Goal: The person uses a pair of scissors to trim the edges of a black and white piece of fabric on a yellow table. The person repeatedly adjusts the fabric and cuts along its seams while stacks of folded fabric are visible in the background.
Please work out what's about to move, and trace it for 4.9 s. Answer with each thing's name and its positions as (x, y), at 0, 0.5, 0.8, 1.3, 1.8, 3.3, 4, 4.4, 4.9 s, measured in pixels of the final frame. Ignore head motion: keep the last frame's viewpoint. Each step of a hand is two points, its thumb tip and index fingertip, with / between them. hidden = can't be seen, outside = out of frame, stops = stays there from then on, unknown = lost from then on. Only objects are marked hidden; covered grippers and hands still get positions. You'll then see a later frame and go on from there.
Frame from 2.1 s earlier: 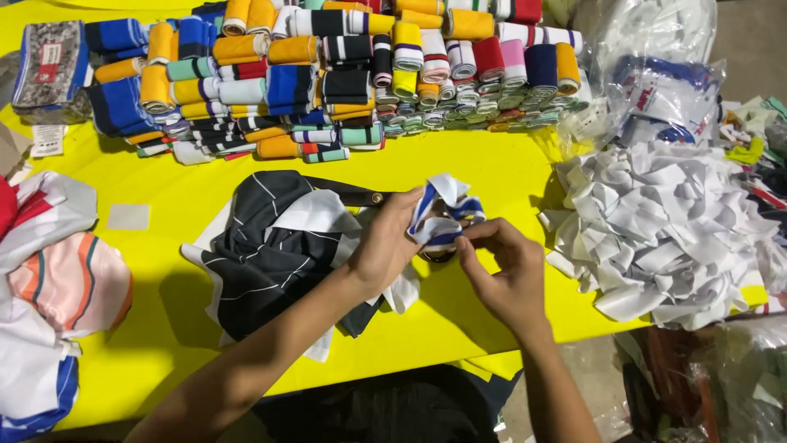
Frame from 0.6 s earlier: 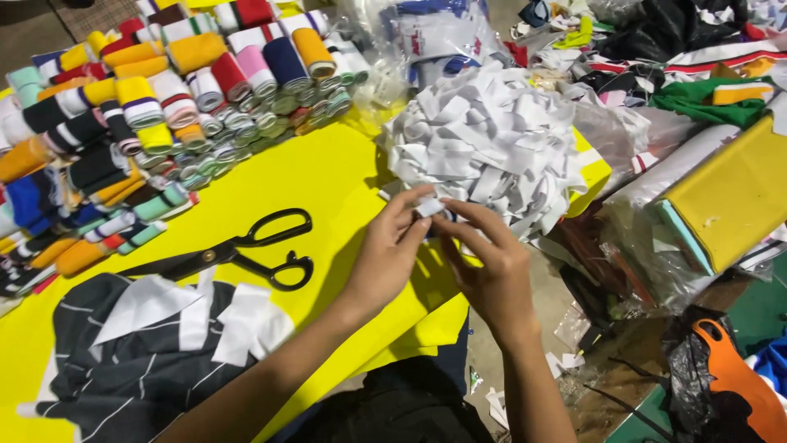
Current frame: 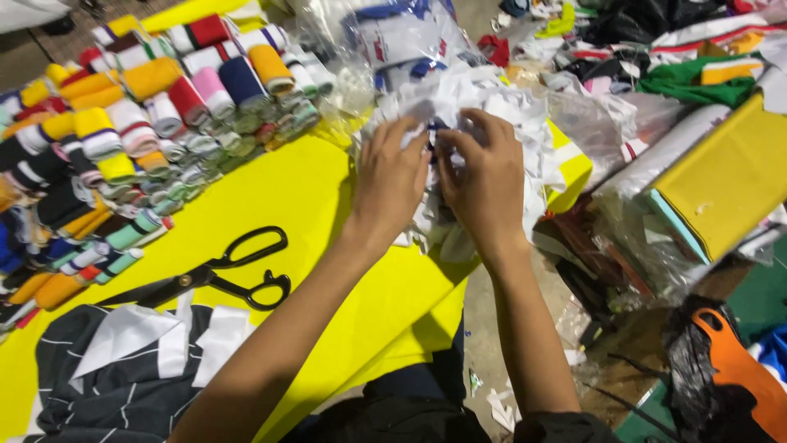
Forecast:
black pinstriped fabric with white edges: (129, 375) (129, 375) (129, 375) (129, 375) (191, 391) (166, 401) (159, 371) stops
blue and white fabric scraps: (434, 133) (437, 131) (435, 130) (416, 147) (416, 147) (416, 147) (416, 147) hidden hidden
bunch of white fabric scraps: (216, 342) (216, 342) (216, 342) (216, 342) (238, 358) (204, 323) (388, 224) (505, 124) (499, 102)
left hand: (427, 155)/(426, 137) (417, 139)/(435, 122) (432, 147)/(446, 103) (278, 266)/(287, 252) (174, 315)/(172, 292) (117, 336)/(143, 318) (354, 226)/(376, 198) (480, 127)/(492, 105) (445, 233)/(434, 161)
right hand: (443, 147)/(443, 136) (454, 145)/(447, 134) (450, 139)/(443, 127) (317, 276)/(311, 255) (239, 326)/(246, 314) (211, 323)/(218, 315) (422, 222)/(422, 208) (523, 120)/(520, 107) (449, 215)/(446, 207)

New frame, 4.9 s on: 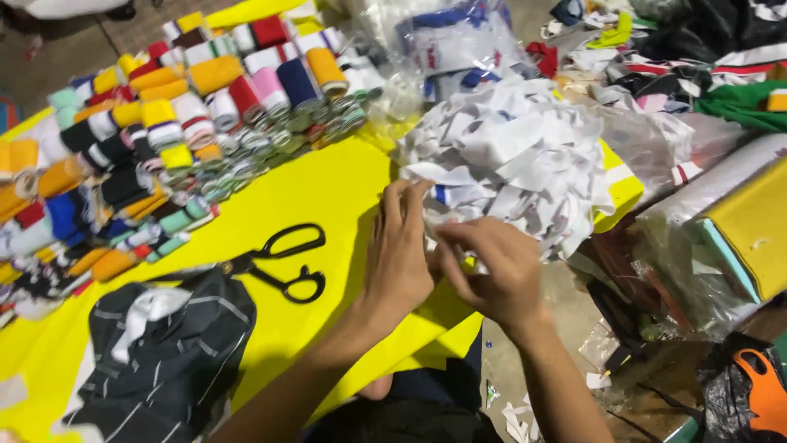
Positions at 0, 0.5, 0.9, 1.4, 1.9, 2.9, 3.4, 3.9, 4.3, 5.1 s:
black pinstriped fabric with white edges: (166, 354) (239, 335) (239, 343) (233, 349) (225, 349) (228, 360) (234, 349) (218, 347) (224, 328) (156, 338)
left hand: (436, 256)/(430, 187) (273, 292)/(262, 273) (271, 316)/(261, 290) (200, 312)/(198, 293) (213, 341)/(172, 289) (191, 343)/(165, 319) (182, 332)/(166, 291) (275, 363)/(204, 318) (127, 358)/(138, 347) (190, 330)/(151, 315)
right hand: (438, 241)/(434, 232) (308, 318)/(308, 294) (277, 317)/(288, 305) (254, 309)/(238, 273) (216, 289)/(221, 301) (216, 351)/(219, 335) (240, 315)/(249, 310) (221, 275)/(246, 294) (273, 307)/(295, 321) (224, 354)/(185, 334)

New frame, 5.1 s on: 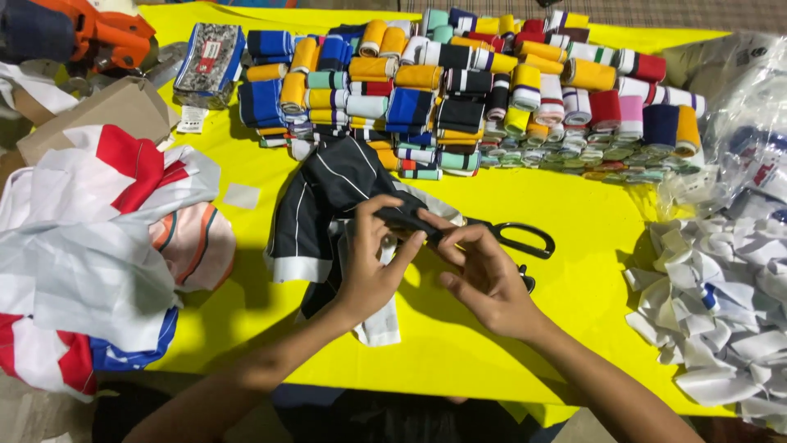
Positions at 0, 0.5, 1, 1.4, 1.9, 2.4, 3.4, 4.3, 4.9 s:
black pinstriped fabric with white edges: (338, 219) (340, 202) (345, 207) (346, 206) (343, 210) (342, 208) (338, 215) (337, 214) (331, 215)
large black scissors: (486, 229) (486, 229) (486, 229) (486, 229) (486, 229) (486, 229) (494, 244) (440, 238) (485, 258)
left hand: (416, 238)/(394, 206) (415, 225)/(407, 189) (443, 280)/(425, 207) (435, 272)/(409, 201) (427, 230)/(429, 206) (424, 226)/(425, 209) (424, 235)/(428, 203) (415, 225)/(417, 198) (403, 218)/(404, 182)
right hand: (442, 276)/(440, 242) (452, 251)/(444, 235) (453, 270)/(454, 242) (465, 291)/(451, 245) (437, 275)/(430, 246) (437, 275)/(432, 250) (490, 269)/(496, 249) (463, 307)/(469, 254) (534, 315)/(509, 303)

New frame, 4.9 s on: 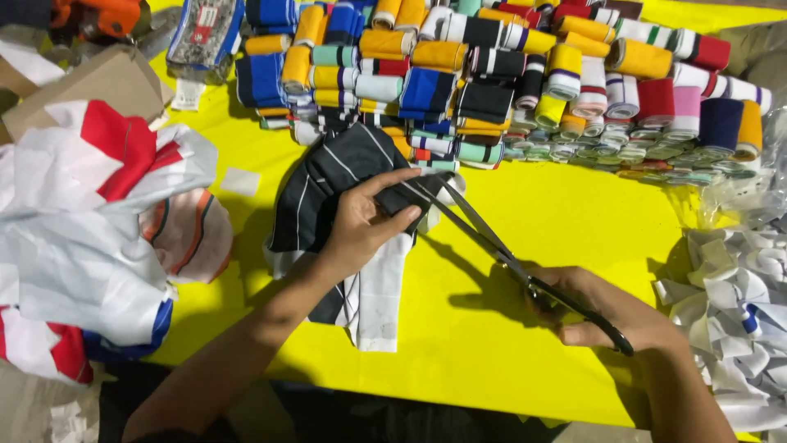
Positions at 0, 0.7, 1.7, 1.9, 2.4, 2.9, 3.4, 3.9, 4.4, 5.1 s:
large black scissors: (507, 261) (511, 265) (504, 265) (501, 263) (498, 262) (496, 264) (491, 260) (488, 259) (495, 251) (469, 268)
left hand: (418, 213)/(421, 172) (428, 225)/(427, 170) (434, 239)/(434, 169) (432, 239)/(432, 169) (432, 238)/(430, 168) (435, 243)/(430, 162) (435, 241)/(429, 158) (434, 243)/(426, 156) (422, 207)/(407, 150) (419, 201)/(411, 153)
right hand: (561, 332)/(528, 310) (554, 322)/(544, 317) (547, 318)/(546, 319) (542, 316)/(545, 318) (526, 308)/(542, 319) (538, 329)/(534, 320) (533, 321)/(535, 320) (523, 314)/(536, 322) (523, 308)/(534, 319) (492, 334)/(501, 342)

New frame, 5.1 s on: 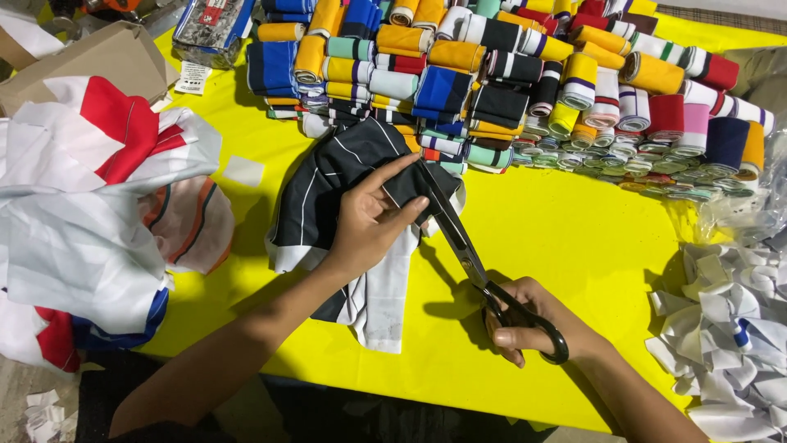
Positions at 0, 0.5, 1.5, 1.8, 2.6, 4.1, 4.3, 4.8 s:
large black scissors: (476, 272) (475, 271) (478, 266) (478, 266) (477, 267) (463, 253) (462, 245) (468, 256)
left hand: (426, 203)/(420, 155) (436, 228)/(416, 145) (436, 235)/(418, 141) (436, 235)/(418, 141) (439, 238)/(416, 142) (415, 186)/(413, 138) (413, 182)/(409, 140) (409, 179)/(413, 149)
right hand: (494, 339)/(501, 346) (507, 347)/(493, 333) (506, 337)/(499, 335) (503, 335)/(497, 336) (504, 347)/(493, 334) (481, 318)/(490, 325) (502, 309)/(475, 312) (488, 333)/(501, 333)

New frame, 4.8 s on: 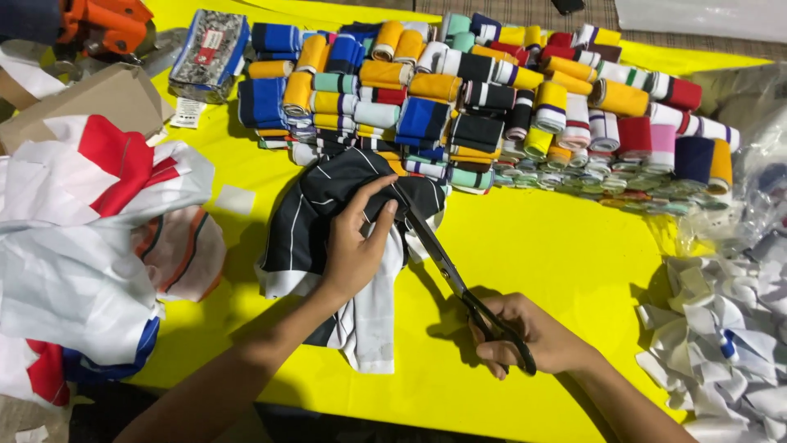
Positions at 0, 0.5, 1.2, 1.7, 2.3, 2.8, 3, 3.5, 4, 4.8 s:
left hand: (393, 205)/(396, 176) (395, 206)/(390, 172) (408, 225)/(386, 164) (410, 237)/(388, 166) (413, 244)/(387, 165) (416, 249)/(393, 167) stops
right hand: (474, 354)/(488, 354) (507, 357)/(487, 350) (509, 358)/(492, 349) (507, 362)/(483, 351) (507, 361)/(490, 352) (501, 349)/(495, 351) (512, 352)/(497, 352) (502, 353)/(500, 353) (510, 363)/(494, 354) (496, 354)/(495, 355)

